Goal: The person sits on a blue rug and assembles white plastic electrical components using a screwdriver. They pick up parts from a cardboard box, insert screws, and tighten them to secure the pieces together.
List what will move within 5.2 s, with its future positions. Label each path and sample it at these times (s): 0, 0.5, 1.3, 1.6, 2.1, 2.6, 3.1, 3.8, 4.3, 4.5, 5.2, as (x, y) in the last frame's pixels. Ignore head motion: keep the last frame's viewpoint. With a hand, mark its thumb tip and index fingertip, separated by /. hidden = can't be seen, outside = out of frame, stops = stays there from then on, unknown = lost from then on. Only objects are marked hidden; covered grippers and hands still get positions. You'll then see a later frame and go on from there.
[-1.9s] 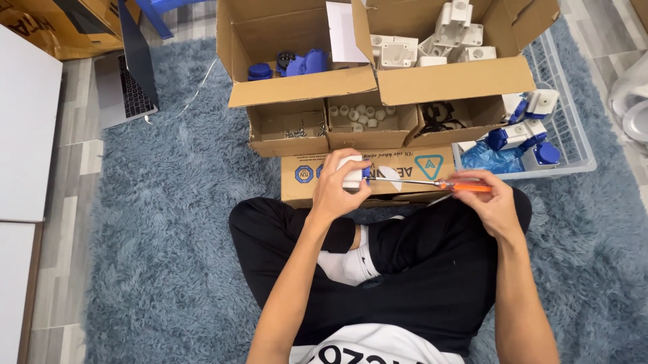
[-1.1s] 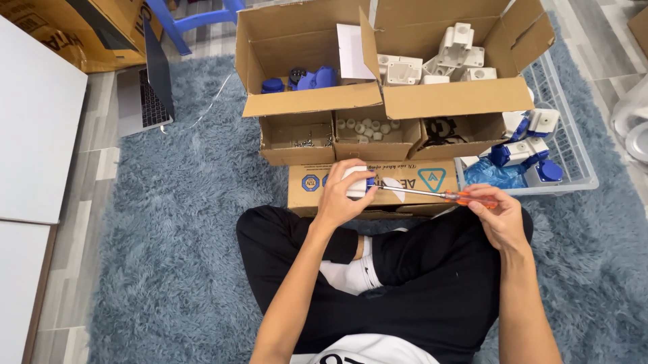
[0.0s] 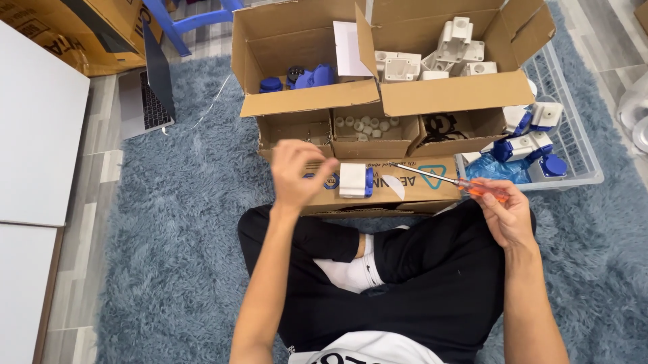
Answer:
orange-handled screwdriver: (459, 183) (456, 186) (457, 195) (448, 196) stops
left hand: (336, 157)/(323, 161) (375, 194)/(360, 164) (376, 194)/(364, 184) (375, 195)/(373, 180) (374, 195)/(376, 179) stops
right hand: (486, 194)/(486, 183) (494, 187)/(489, 180) (493, 195)/(491, 191) (488, 197)/(484, 190) (488, 194)/(483, 188) (485, 189)/(476, 189) (470, 205)/(474, 195) (470, 198)/(468, 193) (475, 185)/(462, 191) (469, 197)/(470, 188) (469, 197)/(466, 192)

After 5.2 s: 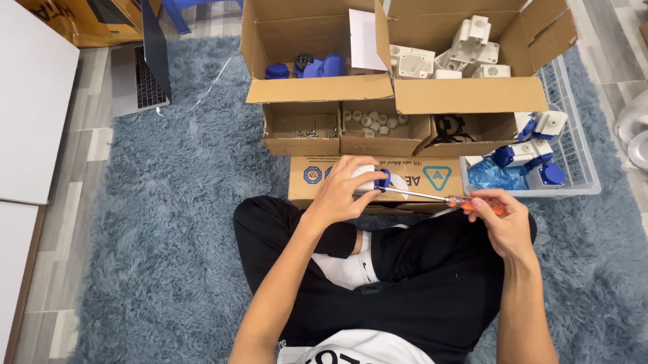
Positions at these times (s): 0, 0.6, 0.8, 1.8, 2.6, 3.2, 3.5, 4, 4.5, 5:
orange-handled screwdriver: (451, 200) (451, 199) (451, 199) (464, 190) (460, 195) (458, 190) (459, 189) (461, 192) (466, 192) (477, 188)
left hand: (380, 192)/(386, 177) (380, 192)/(386, 177) (380, 191)/(385, 177) (377, 186)/(386, 176) (374, 186)/(385, 176) (376, 184)/(386, 175) (377, 185)/(387, 176) (380, 189)/(390, 177) (381, 184)/(384, 186) (346, 148)/(351, 150)
right hand: (474, 200)/(471, 195) (477, 196)/(472, 191) (477, 204)/(478, 191) (496, 178)/(482, 179) (487, 187)/(483, 189) (482, 204)/(487, 196) (486, 181)/(478, 184) (480, 202)/(485, 195) (494, 206)/(500, 206) (511, 198)/(516, 192)

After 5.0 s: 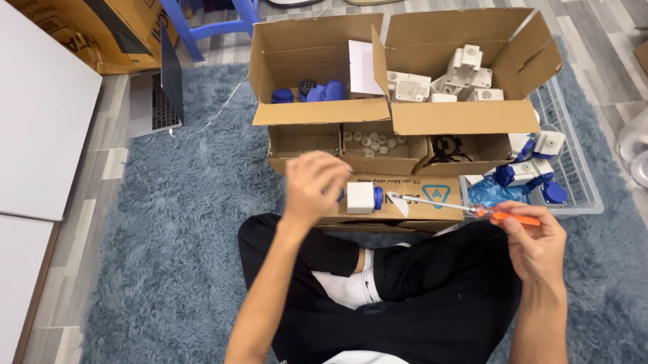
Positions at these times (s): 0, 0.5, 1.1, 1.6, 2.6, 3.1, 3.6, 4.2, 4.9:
orange-handled screwdriver: (474, 210) (479, 212) (471, 215) (460, 223) (452, 219) stops
left hand: (344, 172)/(349, 174) (356, 186)/(348, 180) (375, 215)/(372, 187) (374, 213)/(371, 202) (373, 212)/(379, 199) stops
right hand: (507, 221)/(512, 215) (514, 215)/(512, 210) (508, 222)/(507, 218) (497, 229)/(495, 223) (486, 225)/(484, 220) (485, 225)/(484, 220) (488, 218)/(478, 216) (476, 230)/(475, 223) (471, 231)/(474, 218)

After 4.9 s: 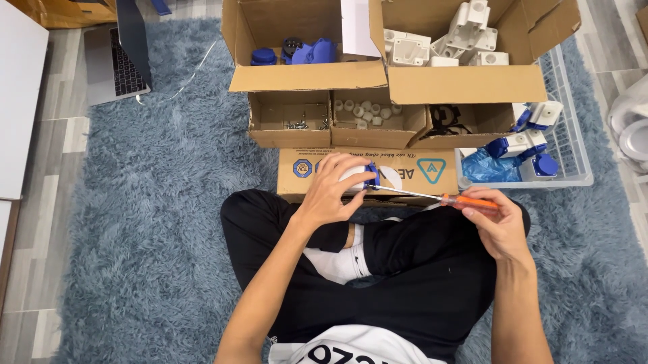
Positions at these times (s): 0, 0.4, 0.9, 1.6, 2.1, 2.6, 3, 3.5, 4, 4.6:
orange-handled screwdriver: (443, 198) (442, 201) (441, 203) (443, 202) (442, 201) (445, 199) (444, 203) (453, 203) (459, 189) (438, 178)
left hand: (366, 190)/(376, 177) (366, 190)/(376, 177) (365, 190)/(376, 177) (365, 191)/(376, 177) (366, 190)/(374, 178) (366, 190)/(373, 179) (366, 188)/(374, 178) (371, 184)/(371, 178) (338, 141)/(337, 141) (373, 195)/(373, 160)
right hand: (466, 208)/(469, 195) (467, 200)/(463, 195) (470, 195)/(459, 197) (466, 199)/(461, 192) (465, 203)/(464, 193) (465, 208)/(470, 195) (469, 203)/(465, 195) (478, 216)/(478, 207) (480, 202)/(482, 194) (452, 188)/(459, 176)

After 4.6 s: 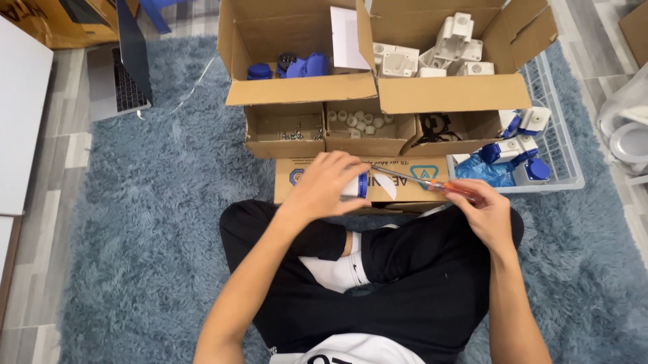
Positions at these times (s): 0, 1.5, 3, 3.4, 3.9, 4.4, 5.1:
orange-handled screwdriver: (430, 184) (417, 178) (417, 178) (409, 177) (420, 184) (400, 238) (397, 239)
white plastic socket housing: (349, 186) (368, 182) (360, 183) stops
blue socket cover with black insert: (362, 185) (356, 178) (309, 206) (318, 215) (318, 215) (329, 220) (329, 224)
left hand: (368, 201)/(366, 168) (373, 200)/(366, 167) (289, 208)/(306, 186) (292, 207)/(320, 195) (295, 202)/(321, 198) (309, 204)/(329, 204) (325, 206)/(340, 212)
right hand: (445, 194)/(451, 182) (367, 201)/(375, 170) (483, 140)/(484, 130) (402, 180)/(402, 169) (427, 184)/(412, 178) (399, 242)/(385, 228) (400, 231)/(376, 230)

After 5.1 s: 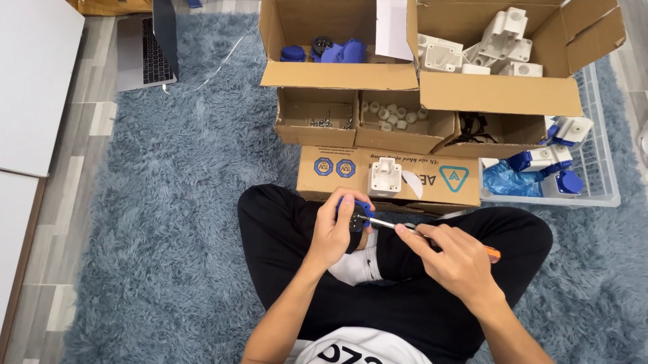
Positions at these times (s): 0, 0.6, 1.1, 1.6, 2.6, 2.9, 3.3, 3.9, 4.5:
orange-handled screwdriver: (425, 238) (411, 250) (409, 243) (411, 247) (411, 246) (400, 253) (403, 250) stops
blue socket cover with black insert: (355, 215) (350, 215) (340, 212) (349, 218) (348, 213) (348, 216) (331, 212) (346, 217) (346, 219)
left hand: (352, 196)/(366, 204) (347, 200)/(359, 206) (330, 192)/(348, 199) (339, 197)/(357, 208) (336, 192)/(353, 202) (337, 198)/(352, 205) (315, 201)/(336, 200) (332, 196)/(352, 207) (331, 200)/(350, 204)
right hand: (426, 230)/(401, 226) (404, 250)/(387, 232) (401, 241)/(382, 229) (405, 244)/(380, 234) (402, 237)/(378, 232) (392, 252)/(371, 236) (396, 251)/(381, 233) (406, 235)/(375, 229) (397, 245)/(381, 230)

